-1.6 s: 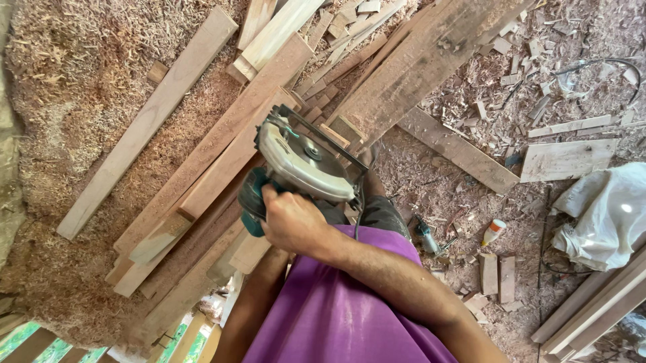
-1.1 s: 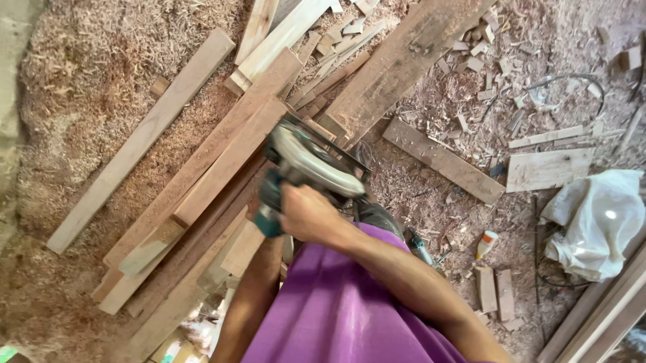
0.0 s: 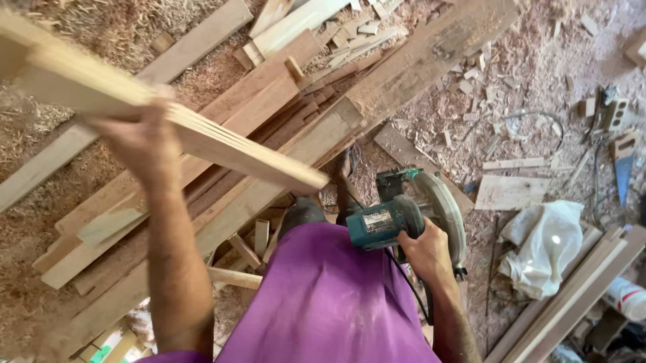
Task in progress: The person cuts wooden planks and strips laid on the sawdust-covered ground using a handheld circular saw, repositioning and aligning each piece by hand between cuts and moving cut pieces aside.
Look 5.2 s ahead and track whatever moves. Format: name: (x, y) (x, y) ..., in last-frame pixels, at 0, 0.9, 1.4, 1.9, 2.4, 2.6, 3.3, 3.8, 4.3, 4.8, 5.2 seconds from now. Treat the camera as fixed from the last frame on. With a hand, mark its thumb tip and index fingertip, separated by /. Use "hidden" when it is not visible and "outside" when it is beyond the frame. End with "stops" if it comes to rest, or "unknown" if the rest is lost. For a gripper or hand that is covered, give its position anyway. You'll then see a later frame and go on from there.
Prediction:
teal and silver circular saw: (409, 217) (352, 187) (345, 180) (344, 174) (340, 169) (339, 167) (332, 161) (323, 147) (318, 142) (389, 210) (391, 205)
pale grooved wooden plank: (151, 116) (280, 176) (271, 182) (270, 180) (273, 177) (272, 176) (290, 164) (298, 157) (283, 167) (277, 182) (270, 181)
left hand: (176, 99)/(128, 97) (260, 166)/(234, 161) (262, 166)/(263, 168) (261, 168)/(263, 171) (265, 168)/(268, 174) (265, 167)/(268, 173) (320, 159)/(300, 158) (311, 160)/(304, 150) (300, 160)/(296, 155) (299, 186)/(285, 157) (277, 162)/(280, 151)
right hand: (401, 230)/(409, 222) (335, 225)/(347, 203) (313, 217)/(325, 199) (310, 215)/(321, 189) (304, 212)/(315, 184) (303, 211)/(313, 185) (294, 202)/(305, 177) (283, 189)/(294, 166) (287, 179)/(293, 165) (371, 236)/(380, 222) (379, 227)/(388, 217)

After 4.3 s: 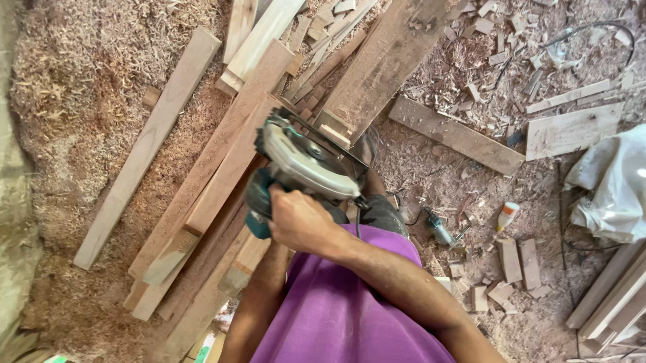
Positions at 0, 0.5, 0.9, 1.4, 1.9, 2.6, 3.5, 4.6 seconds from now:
teal and silver circular saw: (301, 171) (394, 224) (393, 221) (337, 209) (325, 197) (318, 191) (314, 186) (296, 172)
left hand: (291, 190)/(287, 184) (308, 203)/(285, 180) (279, 186)/(280, 173) (262, 185)/(272, 192) (259, 189)/(273, 200) (263, 186)/(260, 193) (291, 191)/(272, 189) (291, 176)/(282, 176)
right hand: (277, 221)/(281, 203) (379, 257)/(388, 237) (384, 248)/(394, 232) (319, 254)/(329, 227) (295, 249)/(303, 220) (287, 244)/(294, 216) (282, 243)/(289, 211) (264, 230)/(272, 203)

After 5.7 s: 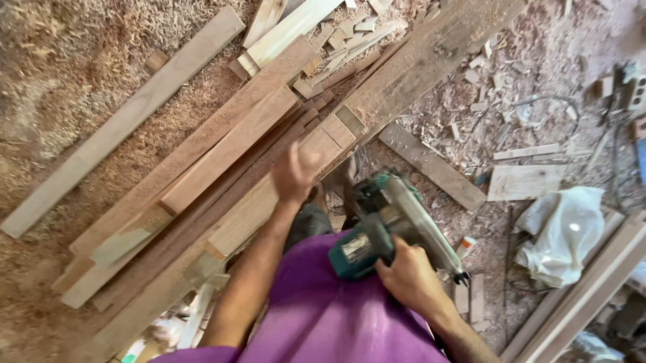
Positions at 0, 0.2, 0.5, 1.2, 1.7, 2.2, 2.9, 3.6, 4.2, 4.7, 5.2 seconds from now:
teal and silver circular saw: (392, 228) (417, 233) (424, 236) (415, 228) (403, 229) (381, 210) (353, 181) (351, 174) (347, 170) (341, 166) (330, 155)
pale grooved wooden plank: (273, 196) (273, 196) (273, 194) (274, 163) (266, 21) stops
greenish-brown wooden plank: (204, 268) (204, 268) (204, 268) (204, 268) (204, 268) (275, 195) (261, 200) (260, 199) (258, 199) (259, 198) (263, 195)
small pale wood offcut: (338, 131) (322, 114) (270, 60) hidden hidden hidden hidden hidden hidden hidden hidden
left hand: (315, 155)/(298, 143) (329, 113)/(291, 98) (314, 186)/(289, 145) (282, 163)/(280, 158) (334, 131)/(301, 83) (298, 167)/(283, 153) (274, 171)/(275, 165) (277, 168)/(280, 167) (275, 170)/(277, 167) (280, 168)/(281, 163) (306, 170)/(302, 160)
right hand: (377, 260)/(387, 242) (402, 253)/(411, 244) (417, 249)/(421, 245) (412, 242)/(416, 240) (401, 246)/(403, 243) (374, 236)/(380, 219) (322, 224)/(334, 204) (317, 217)/(325, 191) (313, 215)/(322, 192) (307, 210)/(316, 186) (295, 200)/(304, 175)

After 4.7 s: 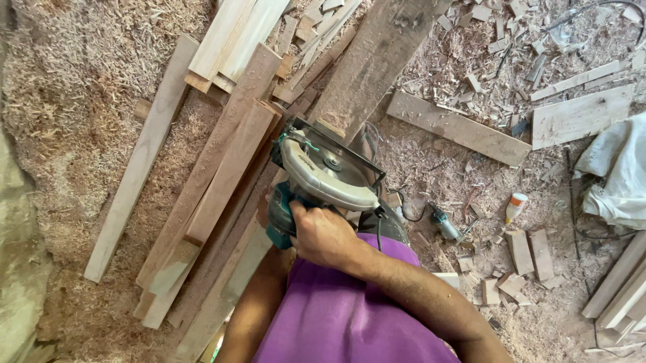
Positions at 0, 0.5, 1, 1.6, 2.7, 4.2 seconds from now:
teal and silver circular saw: (320, 182) (305, 173) (292, 164) (370, 215) (408, 229) (336, 192)
greenish-brown wooden plank: (271, 212) (269, 209) (270, 214) (273, 218) (271, 230) (266, 221)
left hand: (269, 190)/(272, 182) (286, 193)/(284, 180) (286, 183)/(284, 172) (269, 184)/(266, 177) (311, 201)/(287, 171) (267, 190)/(272, 185)
right hand: (293, 237)/(297, 209) (278, 229)/(283, 201) (266, 211)/(268, 194) (352, 264)/(358, 244) (399, 262)/(407, 250) (315, 248)/(322, 220)

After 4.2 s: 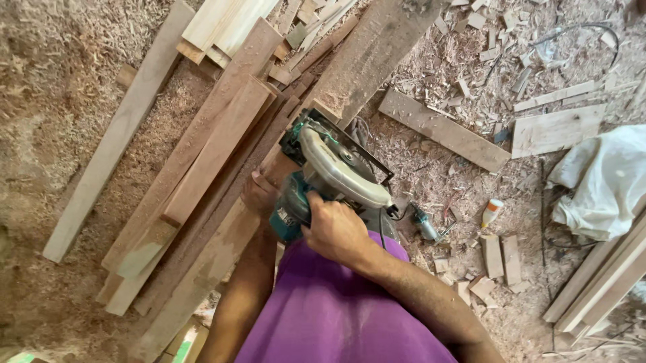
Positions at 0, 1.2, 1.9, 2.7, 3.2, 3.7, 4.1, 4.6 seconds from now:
teal and silver circular saw: (330, 173) (321, 169) (308, 161) (287, 145) (302, 152) (382, 209) (423, 215) (419, 208)
small brown wood offcut: hidden hidden (323, 113) (323, 113) (323, 113) (323, 113) (324, 110) (249, 93)
left hand: (256, 171)/(260, 167) (272, 170)/(261, 166) (299, 163)/(276, 161) (287, 175)/(276, 165) (263, 169)/(264, 162) (294, 137)/(279, 122) (339, 104)/(307, 90) (296, 182)/(260, 149)
right hand: (304, 229)/(313, 201) (287, 227)/(293, 196) (283, 220)/(284, 195) (253, 197)/(258, 174) (272, 203)/(275, 188) (366, 252)/(373, 229) (411, 241)/(419, 227) (414, 234)/(418, 222)

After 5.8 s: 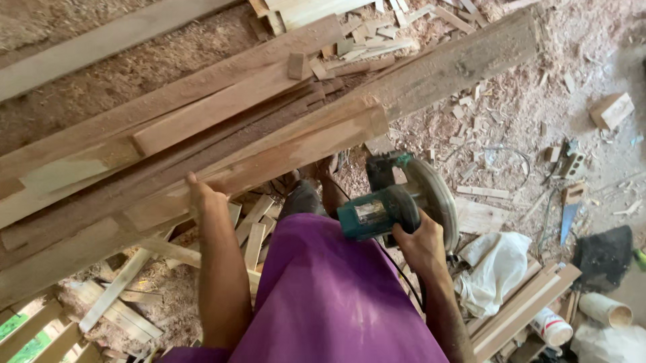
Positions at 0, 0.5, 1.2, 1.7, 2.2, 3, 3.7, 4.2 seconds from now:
teal and silver circular saw: (399, 204) (370, 180) (361, 154) (360, 152) (357, 148) (352, 141) (345, 126) (334, 106)
greenish-brown wooden plank: (254, 166) (262, 162) (253, 160) (255, 159) (252, 159) (272, 151) (289, 141) (282, 147)
left hand: (183, 169)/(195, 179) (253, 139)/(232, 140) (273, 141)/(267, 141) (282, 143)/(274, 140) (286, 148)/(277, 144) (318, 136)/(308, 133) (343, 136)/(332, 121) (326, 132)/(312, 120)
right hand: (396, 225)/(398, 213) (358, 212)/(365, 195) (322, 191)/(335, 169) (322, 186)/(333, 160) (317, 182)/(329, 158) (314, 174)/(324, 153) (304, 158)/(315, 142) (297, 134)/(304, 120)

